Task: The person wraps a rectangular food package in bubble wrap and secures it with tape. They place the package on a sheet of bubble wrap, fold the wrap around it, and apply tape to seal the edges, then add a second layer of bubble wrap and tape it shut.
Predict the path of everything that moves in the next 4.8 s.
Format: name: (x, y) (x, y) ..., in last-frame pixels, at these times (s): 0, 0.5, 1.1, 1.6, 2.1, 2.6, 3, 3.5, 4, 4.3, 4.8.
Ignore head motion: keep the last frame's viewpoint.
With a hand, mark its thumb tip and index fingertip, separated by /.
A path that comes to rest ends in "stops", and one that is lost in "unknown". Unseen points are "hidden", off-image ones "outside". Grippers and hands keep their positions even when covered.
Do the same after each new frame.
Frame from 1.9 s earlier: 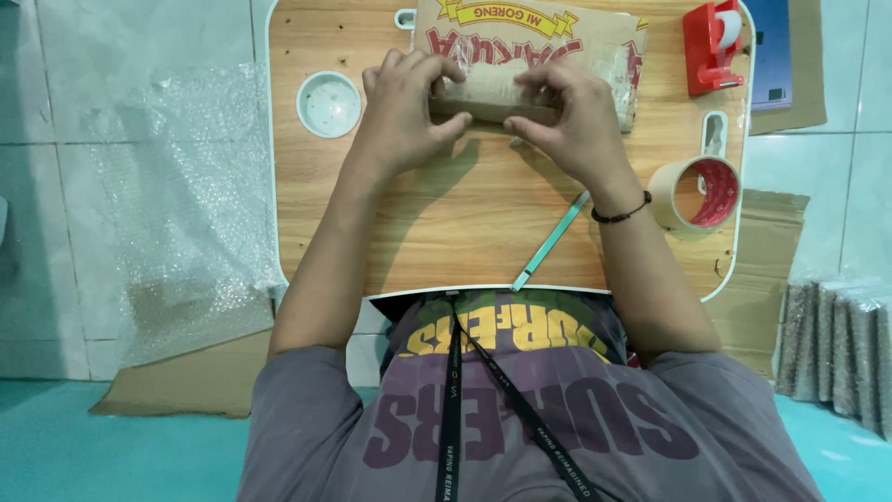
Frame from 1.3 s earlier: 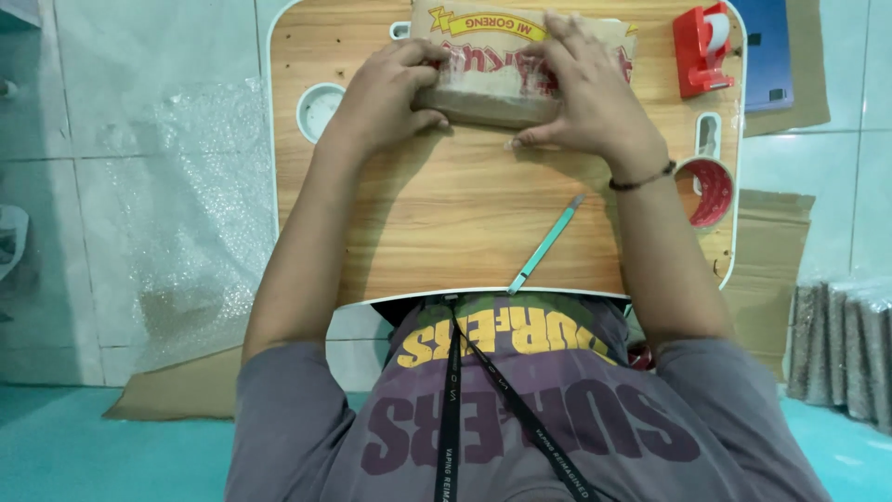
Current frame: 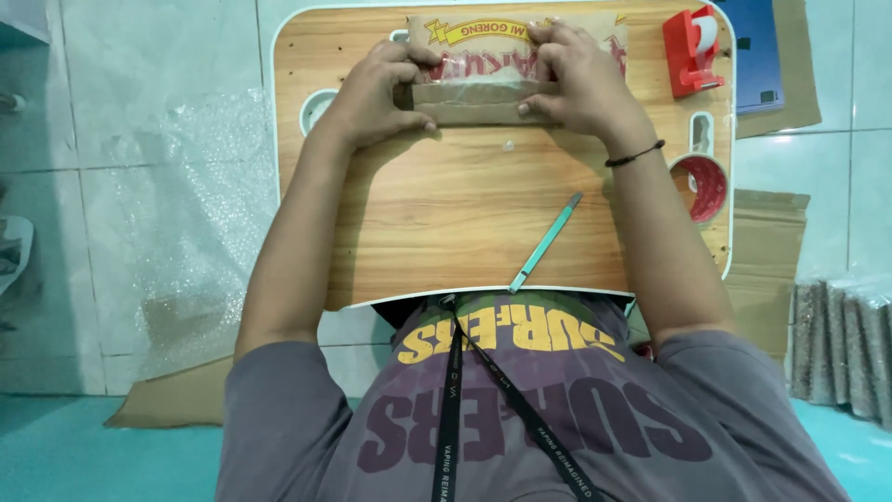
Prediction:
left hand: (435, 129)/(428, 100) (440, 115)/(437, 78) (455, 134)/(437, 80) (458, 116)/(450, 51) (455, 113)/(453, 58) (475, 80)/(450, 66) (486, 78)/(469, 68) (485, 74)/(467, 66) (486, 73)/(467, 70) (490, 72)/(466, 69) (481, 73)/(467, 20)
right hand: (524, 112)/(554, 87) (512, 115)/(541, 81) (513, 104)/(540, 75) (514, 110)/(542, 79) (502, 97)/(535, 82) (499, 91)/(536, 75) (498, 93)/(536, 79) (500, 93)/(538, 74) (503, 76)/(535, 67) (508, 71)/(536, 64) (503, 82)/(541, 21)

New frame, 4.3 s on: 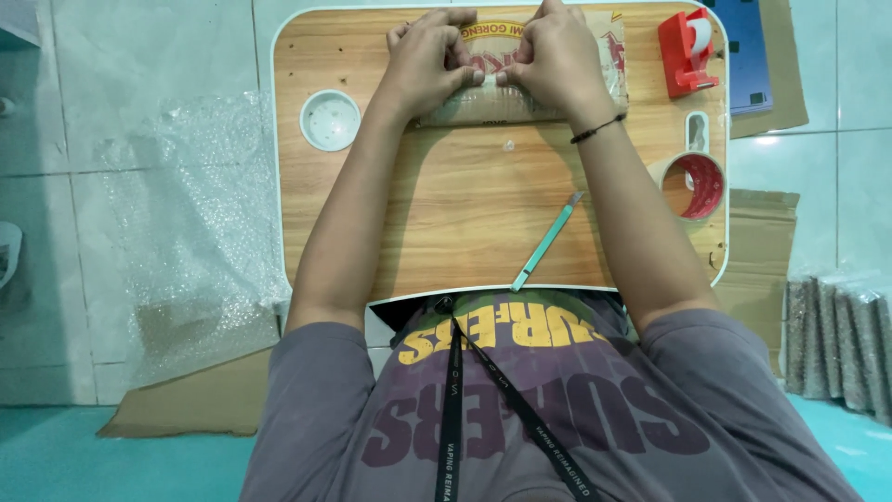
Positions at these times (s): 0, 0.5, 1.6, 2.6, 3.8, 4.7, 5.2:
printed cardboard package: (519, 67) (515, 74) (498, 87) (443, 110) (458, 102) (484, 110) (484, 110)
tape roll with red core: (689, 185) (689, 185) (689, 185) (689, 185) (671, 194) (684, 158) (713, 167)
left hand: (483, 79)/(460, 75) (474, 80)/(461, 29) (486, 77)/(460, 32) (429, 105)/(445, 84) (562, 167)/(547, 89) (471, 179)/(470, 154) (412, 205)/(412, 201)
right hand: (501, 77)/(528, 71) (496, 89)/(531, 29) (495, 76)/(540, 45) (571, 244)/(584, 228) (636, 224)/(696, 139) (648, 197)/(735, 116) (700, 213)/(743, 125)

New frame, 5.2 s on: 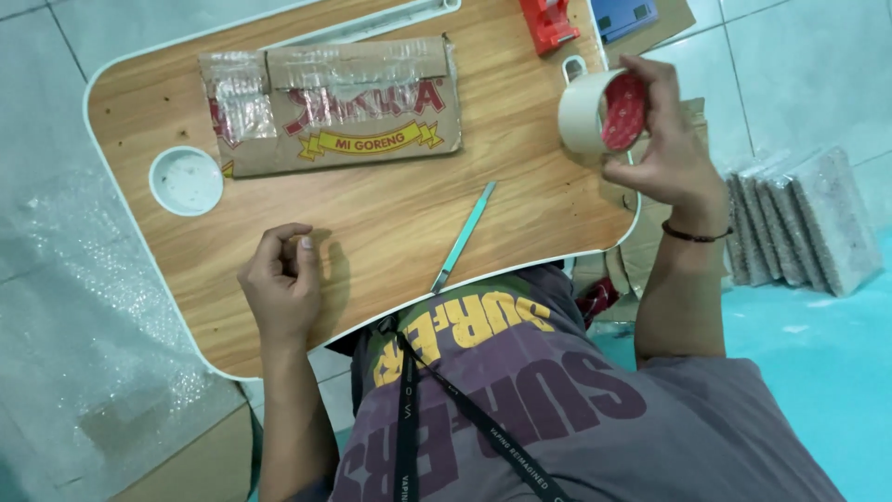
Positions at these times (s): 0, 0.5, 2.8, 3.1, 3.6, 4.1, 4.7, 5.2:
printed cardboard package: (334, 106) (334, 106) (334, 106) (334, 106) (334, 106) (334, 106) (419, 56) (561, 17)
teal utility knife: (464, 237) (464, 237) (490, 229) (544, 201) (599, 202) stops
bubble wrap sheet: (105, 335) (105, 335) (148, 360) (291, 168) (318, 156) (295, 190) (297, 175) (337, 161)
left hand: (308, 238)/(307, 232) (372, 248)/(363, 240) (17, 215)/(6, 242) (437, 207)/(462, 196) (332, 299)/(349, 259) (408, 262)/(363, 208) (377, 265)/(369, 215) (401, 263)/(368, 188)
right hand: (606, 162)/(622, 60) (592, 168)/(622, 71) (494, 234)/(484, 219) (552, 216)/(553, 192) (518, 194)/(527, 159) (462, 106)/(436, 77) (533, 61)/(519, 5) (644, 24)/outside

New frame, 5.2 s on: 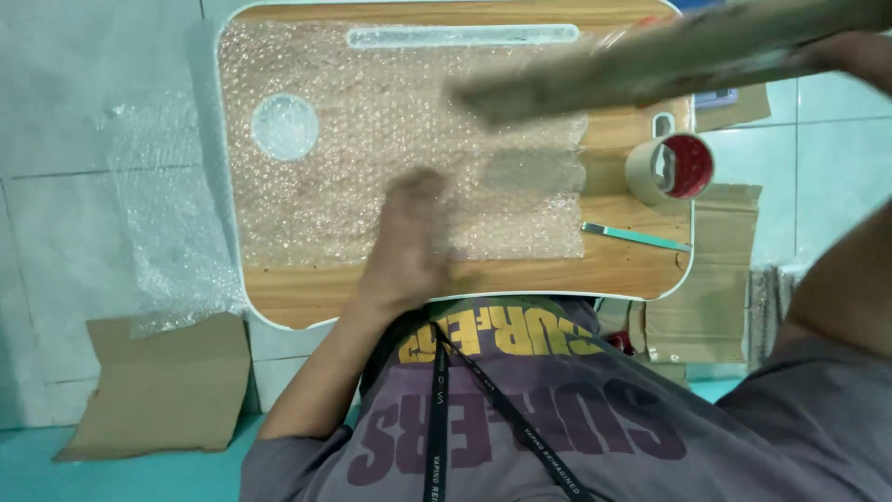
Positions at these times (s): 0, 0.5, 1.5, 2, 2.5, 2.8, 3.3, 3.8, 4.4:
printed cardboard package: (669, 59) (474, 140) (483, 143) (481, 143) (480, 141) (480, 141) (482, 144) (467, 133) (477, 134)
left hand: (459, 246)/(441, 172) (430, 210)/(429, 165) (453, 197)/(443, 158) (454, 198)/(440, 154) (456, 199)/(441, 155) (456, 199)/(439, 156) (456, 198)/(436, 152) (442, 197)/(413, 151) (455, 201)/(427, 148)
right hand: (737, 84)/(721, 32) (581, 72)/(604, 32) (562, 130)/(593, 67) (602, 134)/(594, 114) (552, 158)/(590, 93) (565, 157)/(599, 90) (548, 159)/(568, 88) (522, 164)/(518, 119) (503, 198)/(506, 113)

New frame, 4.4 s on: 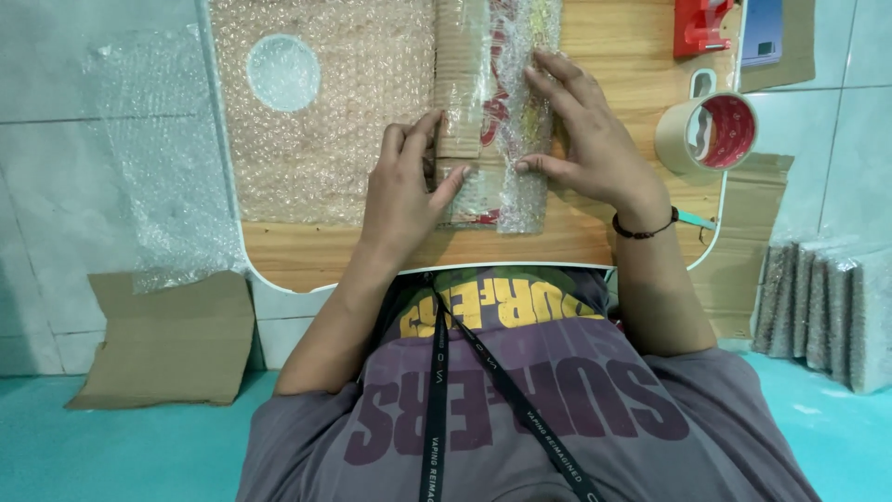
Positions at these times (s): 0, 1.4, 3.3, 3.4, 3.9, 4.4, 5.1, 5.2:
printed cardboard package: (491, 95) (505, 96) (503, 99) (501, 100) (519, 110) stops
bubble wrap sheet: (397, 95) (407, 94) (416, 106) stops
red tape dispenser: (702, 17) (702, 17) (687, 16) outside (472, 101) stops
left hand: (463, 170)/(435, 110) (470, 175)/(454, 115) (466, 130)/(454, 103) (465, 124)/(457, 97) (442, 131)/(438, 77) (437, 126)/(428, 78) (435, 130)/(423, 90) (437, 130)/(423, 93)
right hand: (516, 168)/(525, 72) (543, 162)/(539, 64) outside outside/(706, 0) (466, 125)/(469, 60) (500, 60)/(508, 59) (535, 73)/(549, 73) (532, 79)/(538, 75)

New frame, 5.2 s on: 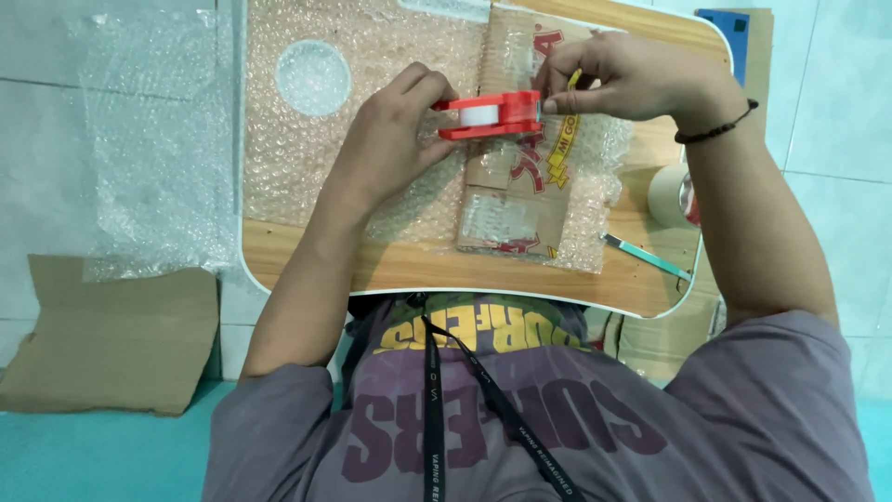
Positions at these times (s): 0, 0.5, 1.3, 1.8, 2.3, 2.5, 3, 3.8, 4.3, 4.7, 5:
red tape dispenser: (489, 116) (488, 114) (484, 113) (498, 109) (695, 77) (683, 79) stops
left hand: (452, 142)/(447, 105) (450, 142)/(446, 105) (450, 140)/(446, 103) (455, 139)/(460, 94) (472, 117)/(474, 61) (472, 113)/(472, 60) (469, 114)/(471, 63) (610, 171)/(609, 140) (604, 160)/(590, 166) (522, 114)/(515, 96) (493, 146)/(494, 92)
right hand: (550, 110)/(554, 108) (554, 119)/(569, 116) (540, 122)/(555, 123) (520, 140)/(542, 58) (692, 99)/(741, 78) (667, 117)/(736, 67) (702, 100)/(762, 60) (630, 230)/(619, 143) (600, 196)/(608, 148) (626, 119)/(667, 79) (595, 134)/(679, 56)

